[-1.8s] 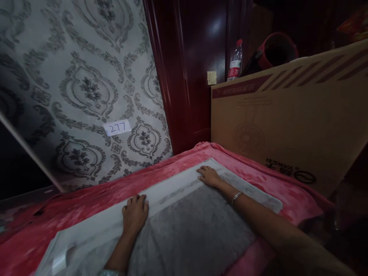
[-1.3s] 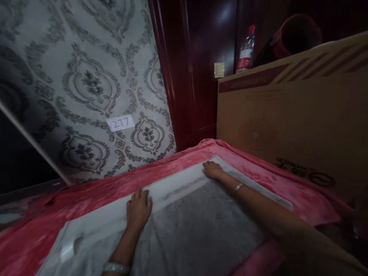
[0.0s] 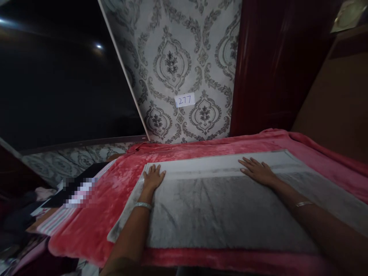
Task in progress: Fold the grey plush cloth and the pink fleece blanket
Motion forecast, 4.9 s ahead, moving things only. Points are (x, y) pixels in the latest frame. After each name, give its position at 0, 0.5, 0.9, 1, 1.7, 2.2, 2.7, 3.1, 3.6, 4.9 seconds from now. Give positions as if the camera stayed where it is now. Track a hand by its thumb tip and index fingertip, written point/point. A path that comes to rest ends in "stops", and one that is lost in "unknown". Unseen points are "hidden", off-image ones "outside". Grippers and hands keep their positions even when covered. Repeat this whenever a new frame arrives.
left hand: (164, 172)/(159, 166) (164, 169)/(159, 164) (170, 166)/(167, 162) (181, 169)/(178, 163) (167, 200)/(166, 186) (164, 205)/(161, 190) (159, 210)/(154, 194) (170, 201)/(166, 185) (204, 218)/(204, 198) (229, 174)/(228, 166)
right hand: (242, 169)/(239, 161) (284, 168)/(283, 161) (267, 165)/(266, 157) (244, 173)/(241, 162) (302, 205)/(297, 188) (240, 202)/(233, 184) (195, 220)/(188, 200) (192, 215)/(189, 193) (265, 187)/(258, 173) (256, 221)/(243, 200)

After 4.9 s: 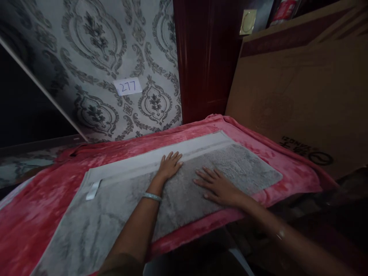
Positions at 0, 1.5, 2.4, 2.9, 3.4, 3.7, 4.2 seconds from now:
left hand: (181, 162)/(181, 155) (217, 150)/(214, 143) (196, 162)/(194, 154) (194, 189)/(192, 170) outside/(214, 236) (147, 205)/(145, 184) (103, 245)/(102, 222)
right hand: (201, 197)/(192, 182) (224, 153)/(227, 143) unknown

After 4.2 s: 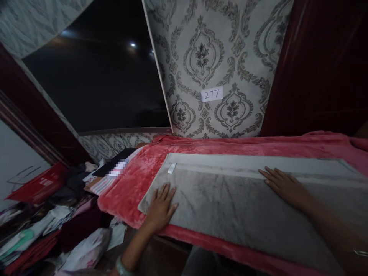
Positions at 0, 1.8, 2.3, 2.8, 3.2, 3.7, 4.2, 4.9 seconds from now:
grey plush cloth: (250, 194) (280, 199) (279, 199) (276, 197) (275, 198) (276, 198) (279, 198) (281, 197)
left hand: (175, 204)/(176, 189) (269, 191)/(267, 178) (215, 170)/(216, 165) (212, 173)/(207, 164) (212, 175)/(207, 164) (212, 174)/(208, 164) (213, 175)/(210, 165) (231, 181)/(231, 168)
right hand: (264, 181)/(259, 171) (272, 175)/(255, 176) (261, 180)/(255, 175) (269, 180)/(262, 175) (267, 178)/(257, 170) (271, 188)/(272, 173) (279, 195)/(273, 173) (240, 202)/(240, 184)

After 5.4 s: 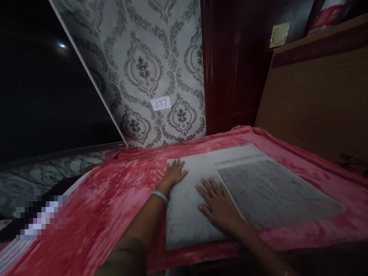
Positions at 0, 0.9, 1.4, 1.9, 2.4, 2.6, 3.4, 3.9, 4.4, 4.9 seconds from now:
left hand: (188, 170)/(184, 162) (190, 206)/(191, 190) (197, 250)/(196, 224) unknown
right hand: (199, 206)/(196, 188) (202, 197)/(196, 186) (173, 181)/(170, 172) (176, 177)/(174, 170) (176, 184)/(174, 175) (190, 187)/(186, 177) (185, 189)/(181, 178) (178, 243)/(166, 215) (178, 243)/(167, 215) (181, 253)/(170, 223)

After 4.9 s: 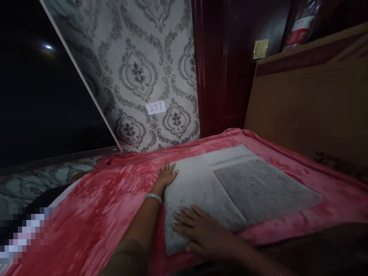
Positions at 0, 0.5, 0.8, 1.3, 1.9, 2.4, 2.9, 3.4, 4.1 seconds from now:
grey plush cloth: (219, 188) (219, 188) (219, 188) (219, 188) (219, 188) (213, 185) (217, 184) (203, 193) (196, 192)
left hand: (178, 170)/(174, 164) (210, 181)/(212, 172) (206, 167)/(204, 160) (201, 157)/(199, 154) (211, 172)/(207, 163) (210, 172)/(210, 167) (211, 168)/(212, 167) (185, 161)/(189, 161) (177, 171)/(176, 164)
right hand: (184, 257)/(170, 227) (209, 231)/(194, 212) (209, 233)/(193, 211) (210, 231)/(194, 211) (245, 198)/(234, 188) (300, 185)/(300, 180) (280, 166)/(274, 164) (201, 228)/(192, 222) (183, 224)/(181, 223)

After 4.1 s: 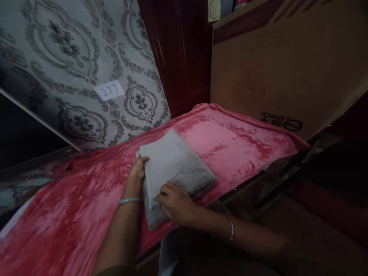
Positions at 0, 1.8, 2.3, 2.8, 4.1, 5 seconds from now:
right hand: (160, 204)/(158, 204) (177, 184)/(171, 170) (170, 191)/(161, 178) (167, 157)/(165, 149) (172, 206)/(158, 193) (183, 223)/(167, 207)

